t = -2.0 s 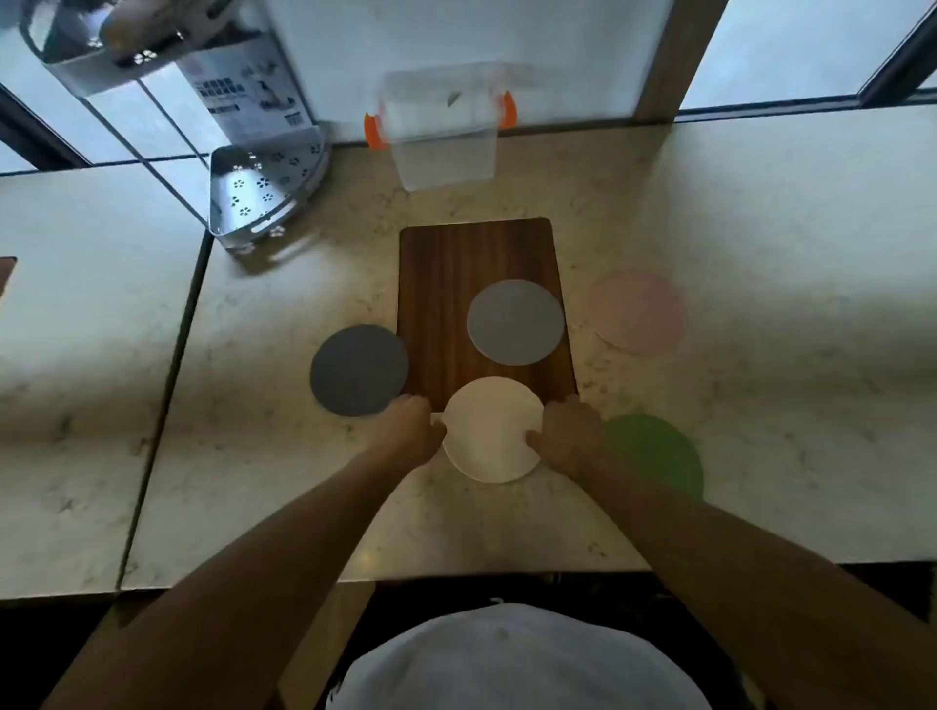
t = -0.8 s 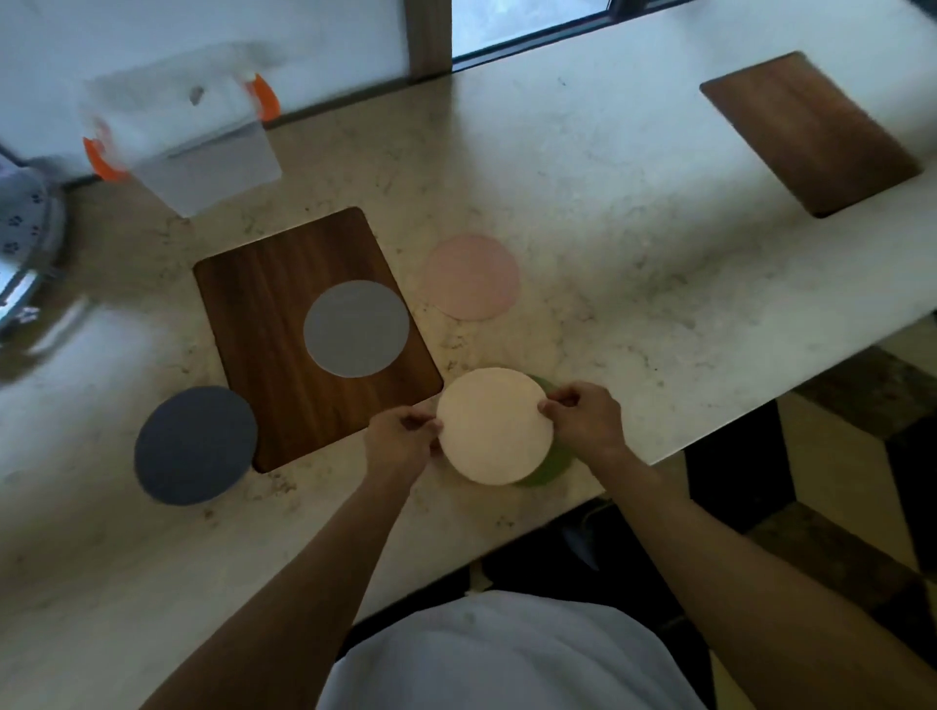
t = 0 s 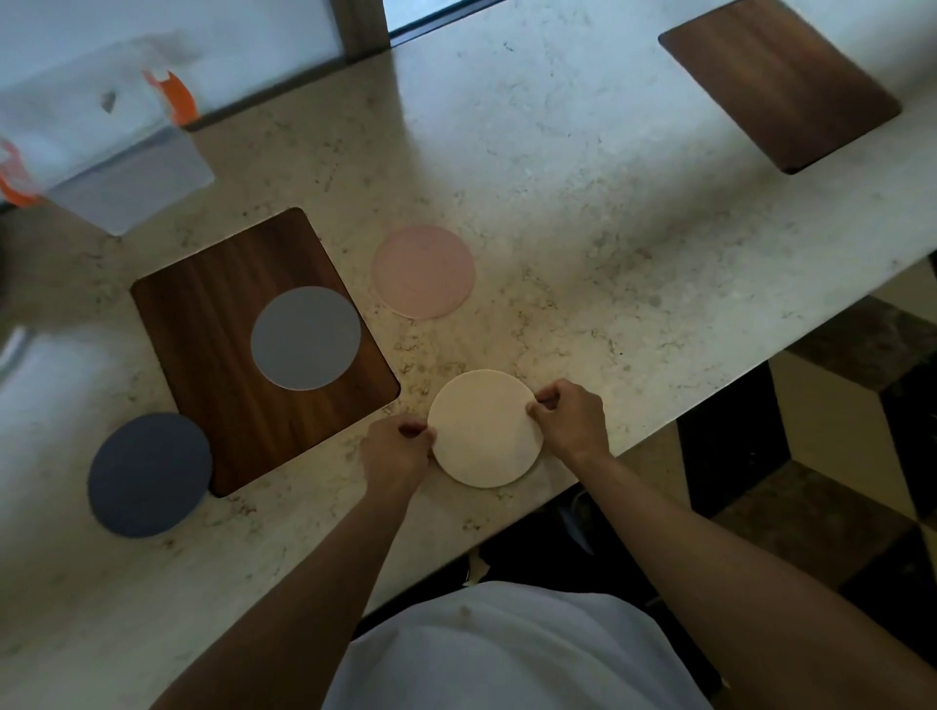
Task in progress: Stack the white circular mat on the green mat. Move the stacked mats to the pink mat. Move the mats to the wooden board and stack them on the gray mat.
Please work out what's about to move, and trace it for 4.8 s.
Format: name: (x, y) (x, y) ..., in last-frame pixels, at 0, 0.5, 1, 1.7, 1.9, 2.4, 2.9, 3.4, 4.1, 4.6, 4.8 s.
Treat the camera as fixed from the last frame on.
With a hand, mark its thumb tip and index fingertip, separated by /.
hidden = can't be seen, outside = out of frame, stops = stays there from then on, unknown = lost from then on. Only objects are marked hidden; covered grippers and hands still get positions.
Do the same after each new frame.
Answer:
white round mat: (485, 427) (486, 428) (471, 404) (421, 278) (420, 274) (418, 270) (422, 271) (349, 307) (300, 337) stops
left hand: (434, 430)/(434, 427) (432, 429)/(438, 431) (425, 409)/(412, 402) (374, 289)/(370, 282) (375, 287)/(369, 277) (375, 272)/(369, 274) (378, 277)/(374, 276) (296, 311)/(291, 313) (253, 349)/(243, 347) (256, 347)/(257, 355) (260, 348)/(261, 359)
right hand: (529, 403)/(538, 399) (533, 401)/(535, 412) (513, 376)/(519, 373) (458, 243)/(460, 240) (455, 240)/(457, 239) (456, 236)/(457, 238) (454, 238)/(460, 240) (381, 274)/(387, 271) (328, 298)/(341, 294) (333, 293)/(344, 297) (336, 295)/(348, 310)

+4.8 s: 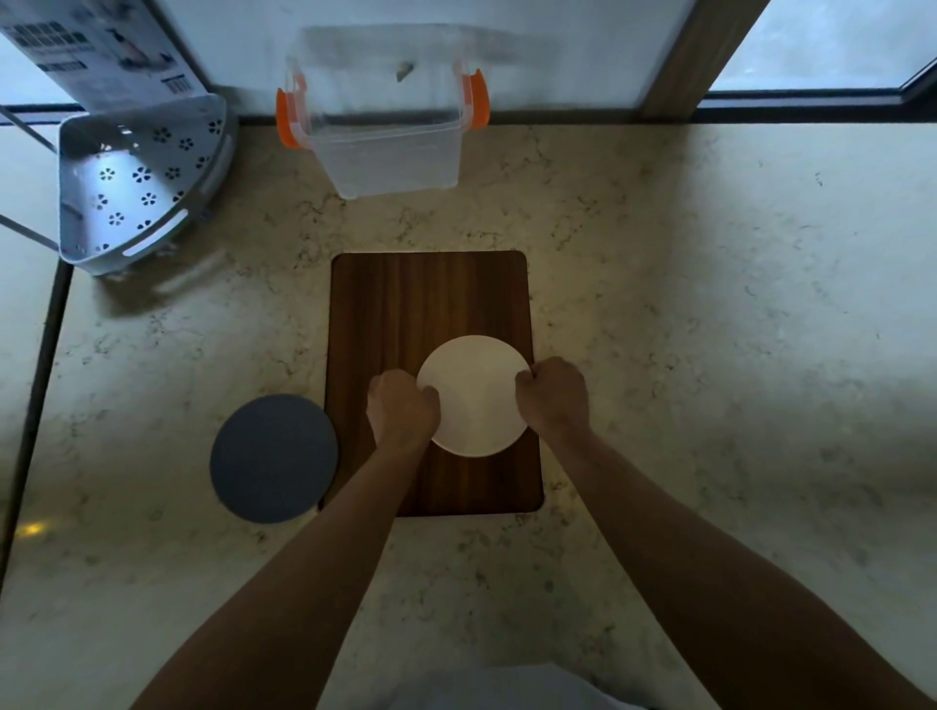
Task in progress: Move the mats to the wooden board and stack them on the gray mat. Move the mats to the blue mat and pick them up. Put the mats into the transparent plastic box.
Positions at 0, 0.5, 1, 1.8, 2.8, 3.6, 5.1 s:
white round mat: (474, 395) (481, 406) (354, 443) (275, 455) (273, 460) (382, 238) (380, 79)
left hand: (427, 386)/(421, 394) (431, 399)/(426, 400) (292, 439)/(292, 427) (206, 458)/(216, 448) (218, 453)/(221, 448) (318, 224)/(313, 229) (326, 72)/(319, 68)
right hand: (527, 373)/(528, 388) (533, 385)/(531, 387) (406, 416)/(405, 420) (325, 425)/(334, 424) (318, 437)/(320, 441) (435, 198)/(440, 198) (427, 57)/(435, 49)

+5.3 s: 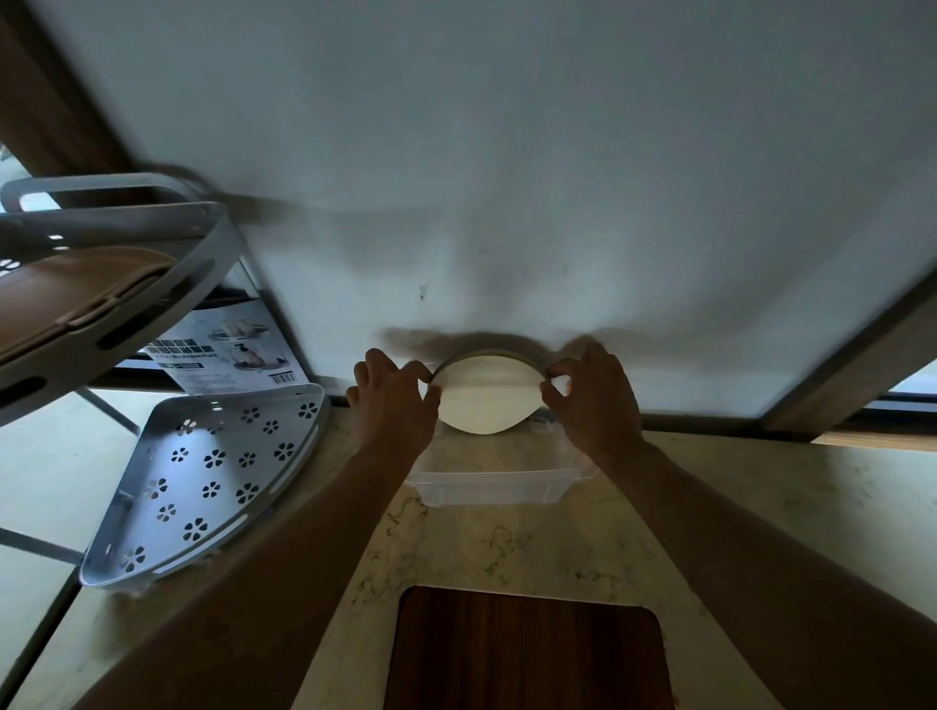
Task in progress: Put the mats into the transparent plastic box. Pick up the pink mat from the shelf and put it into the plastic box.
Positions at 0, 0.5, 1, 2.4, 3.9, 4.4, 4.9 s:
pink lettered mat with hanging tab: (61, 297) (61, 297) (61, 297) (113, 299) (258, 387) (478, 568) (519, 438)
left hand: (436, 384)/(426, 377) (441, 375)/(424, 369) (391, 380)/(361, 361) outside outside outside/(253, 633) (432, 456)/(425, 439)
right hand: (544, 381)/(552, 370) (549, 380)/(559, 367) (532, 400)/(553, 370) outside/(35, 421) unknown

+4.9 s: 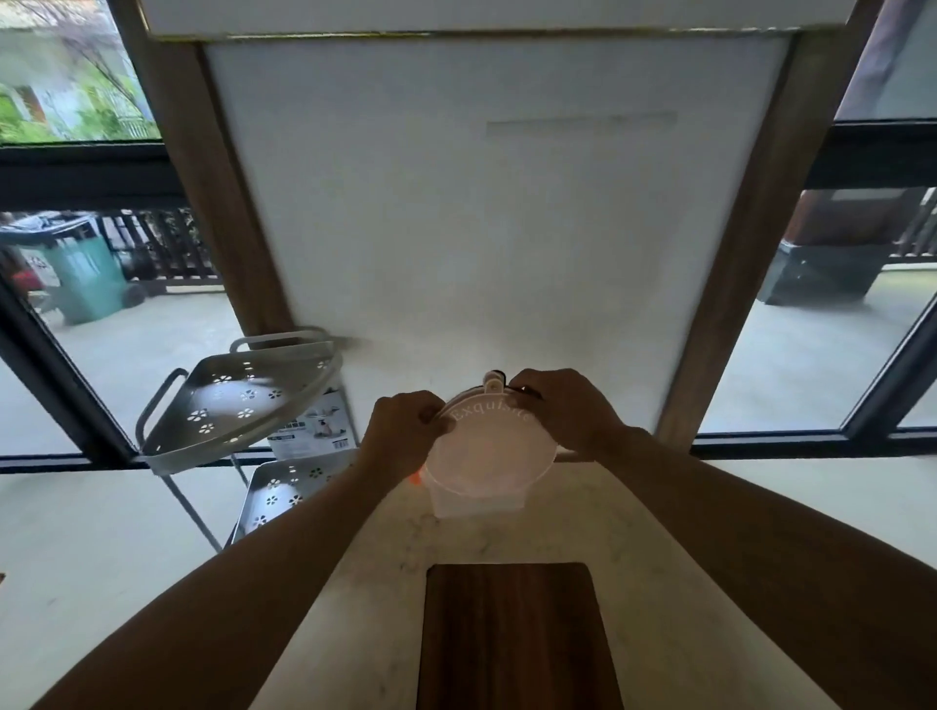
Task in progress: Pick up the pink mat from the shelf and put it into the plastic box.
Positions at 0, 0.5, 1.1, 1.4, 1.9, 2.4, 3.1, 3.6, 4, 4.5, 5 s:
pink lettered mat with hanging tab: (488, 444) (475, 426) (473, 444) stops
left hand: (451, 421)/(448, 416) (446, 402)/(445, 406) (442, 422)/(443, 421) stops
right hand: (510, 390)/(511, 395) (494, 386)/(491, 386) (489, 409)/(489, 406) (486, 423)/(492, 408) (504, 427)/(504, 415) (501, 421)/(503, 412) stops

